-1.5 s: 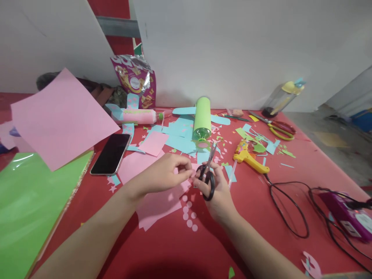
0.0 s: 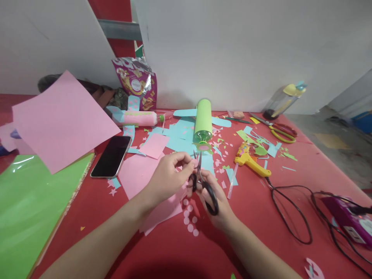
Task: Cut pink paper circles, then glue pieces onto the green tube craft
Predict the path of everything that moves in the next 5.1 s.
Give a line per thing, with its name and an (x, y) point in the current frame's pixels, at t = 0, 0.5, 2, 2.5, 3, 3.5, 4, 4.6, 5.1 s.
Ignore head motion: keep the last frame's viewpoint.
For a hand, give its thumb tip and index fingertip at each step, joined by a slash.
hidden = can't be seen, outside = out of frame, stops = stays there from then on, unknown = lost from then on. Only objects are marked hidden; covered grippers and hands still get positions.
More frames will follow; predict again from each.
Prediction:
black-handled scissors: (199, 177) (200, 178) (197, 179) (195, 181) (193, 183) (190, 184) (190, 184) (204, 176) (201, 181)
small pink paper piece: (196, 163) (196, 163) (192, 163) (188, 164) (182, 165) (179, 167) (178, 169) (191, 187) (191, 192)
left hand: (197, 161)/(192, 172) (198, 161)/(191, 173) (192, 162)/(187, 172) (188, 163)/(183, 172) (184, 166)/(178, 174) (179, 167)/(173, 176) (179, 167)/(171, 176) (186, 186)/(179, 193) (187, 197)/(178, 200)
right hand: (202, 188)/(194, 174) (203, 188)/(194, 175) (198, 190)/(193, 177) (192, 194)/(191, 180) (188, 195)/(189, 181) (186, 196)/(187, 183) (186, 195)/(188, 182) (190, 191)/(200, 173) (187, 199)/(197, 179)

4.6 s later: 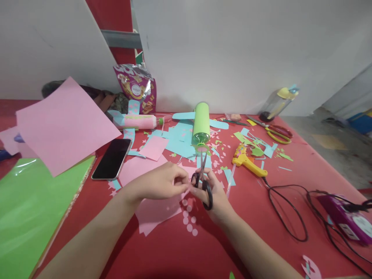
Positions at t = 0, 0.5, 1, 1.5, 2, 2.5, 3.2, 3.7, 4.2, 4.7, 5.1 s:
black-handled scissors: (202, 175) (199, 181) (204, 175) (214, 171) (215, 172) (206, 172) (196, 176) stops
small pink paper piece: (189, 186) (190, 191) (191, 186) (197, 178) (200, 175) (194, 170) (191, 161) stops
left hand: (185, 186)/(178, 193) (186, 196)/(177, 199) (185, 188)/(179, 194) (189, 183)/(194, 189) (199, 178)/(191, 188) (194, 166)/(192, 178) (189, 161)/(190, 170) (192, 161)/(191, 172) stops
right hand: (189, 190)/(198, 173) (186, 198)/(195, 179) (191, 189)/(200, 173) (200, 177)/(211, 168) (200, 176)/(212, 168) (196, 179)/(201, 171) (199, 186)/(192, 172) stops

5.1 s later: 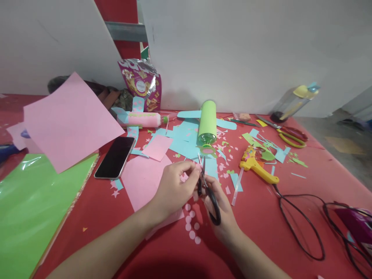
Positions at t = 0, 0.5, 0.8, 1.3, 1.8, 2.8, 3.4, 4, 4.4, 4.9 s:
black-handled scissors: (204, 183) (203, 183) (203, 183) (202, 184) (200, 184) (195, 190) (193, 188) (209, 185) (209, 184) (216, 182)
small pink paper piece: (198, 167) (198, 167) (198, 167) (197, 167) (195, 167) (186, 171) (182, 174) (193, 197) (192, 197) (198, 191)
left hand: (199, 167)/(198, 182) (198, 167)/(197, 182) (198, 167)/(197, 181) (196, 167)/(196, 181) (194, 167)/(191, 182) (186, 171)/(182, 185) (182, 173)/(176, 186) (189, 200)/(178, 208) (189, 200)/(177, 205) (197, 194)/(188, 202)
right hand: (205, 194)/(199, 179) (205, 194)/(199, 178) (204, 194)/(199, 179) (202, 194)/(198, 181) (199, 196)/(195, 183) (190, 201)/(191, 186) (189, 199)/(191, 185) (190, 203)/(203, 182) (191, 202)/(203, 182) (200, 189)/(213, 176)

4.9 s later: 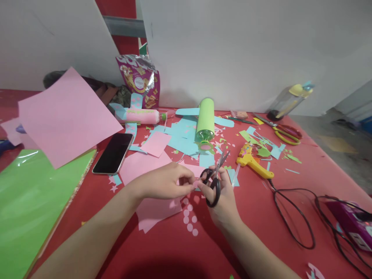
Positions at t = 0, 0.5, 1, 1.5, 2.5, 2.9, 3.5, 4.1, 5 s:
black-handled scissors: (213, 175) (214, 175) (200, 179) (200, 179) (203, 178) (202, 178) (202, 178) (201, 180) (197, 182)
small pink paper piece: (196, 184) (198, 182) (192, 159) (196, 162) (199, 161) (199, 161) (198, 162) (196, 163) (192, 163)
left hand: (195, 186)/(187, 195) (197, 183)/(189, 194) (191, 157)/(189, 170) (194, 161)/(192, 175) (199, 162)/(197, 178) (199, 162)/(197, 178) (198, 163)/(197, 175) (196, 161)/(194, 175) (192, 164)/(192, 176)
right hand: (198, 182)/(210, 170) (198, 181)/(209, 170) (197, 190)/(194, 175) (201, 190)/(194, 171) (204, 188)/(197, 172) (203, 188)/(197, 172) (204, 190)/(198, 174) (199, 190)/(195, 175) (196, 195)/(191, 179)

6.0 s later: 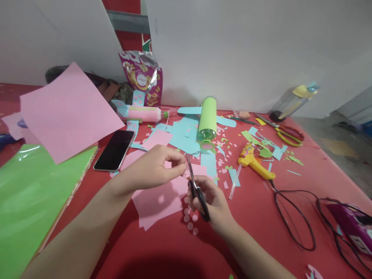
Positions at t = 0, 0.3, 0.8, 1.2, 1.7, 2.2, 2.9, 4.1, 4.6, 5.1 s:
black-handled scissors: (194, 185) (192, 186) (196, 182) (206, 178) (211, 175) (215, 174) (201, 178) stops
small pink paper piece: (186, 166) (183, 168) (182, 172) (191, 191) (193, 185) (200, 180) (195, 161) (199, 162) stops
left hand: (185, 166)/(178, 177) (180, 168)/(175, 180) (181, 173)/(173, 183) (184, 191)/(175, 195) (185, 186)/(179, 195) (200, 182)/(191, 195) (194, 160)/(193, 173) (200, 161)/(195, 176) (201, 161)/(197, 177) (198, 163)/(196, 175)
right hand: (188, 198)/(189, 180) (185, 203)/(188, 183) (188, 196)/(192, 179) (188, 196)/(201, 175) (195, 186)/(208, 170) (201, 180)/(213, 169) (195, 190)/(197, 174) (198, 186)/(197, 174) stops

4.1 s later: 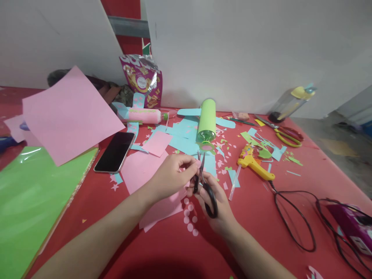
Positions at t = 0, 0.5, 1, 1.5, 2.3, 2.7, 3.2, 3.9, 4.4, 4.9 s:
black-handled scissors: (201, 178) (202, 178) (201, 179) (198, 182) (194, 187) (193, 186) (207, 178) (215, 176) (205, 177) (199, 182)
small pink paper piece: (198, 164) (199, 164) (197, 164) (192, 166) (184, 169) (182, 170) (191, 186) (199, 183) (195, 171) (193, 167)
left hand: (199, 162)/(194, 177) (200, 162)/(196, 178) (197, 164)/(195, 176) (192, 166)/(191, 179) (183, 170)/(175, 180) (181, 171)/(173, 180) (186, 184)/(180, 194) (198, 186)/(190, 195) (195, 171)/(191, 182) (194, 167)/(192, 178)
right hand: (197, 187)/(196, 175) (197, 187)/(197, 175) (198, 188)/(196, 176) (194, 193)/(192, 180) (189, 198)/(188, 183) (185, 199)/(187, 184) (192, 190)/(203, 173) (200, 182)/(211, 171) (196, 185)/(201, 174) (193, 192)/(193, 181)

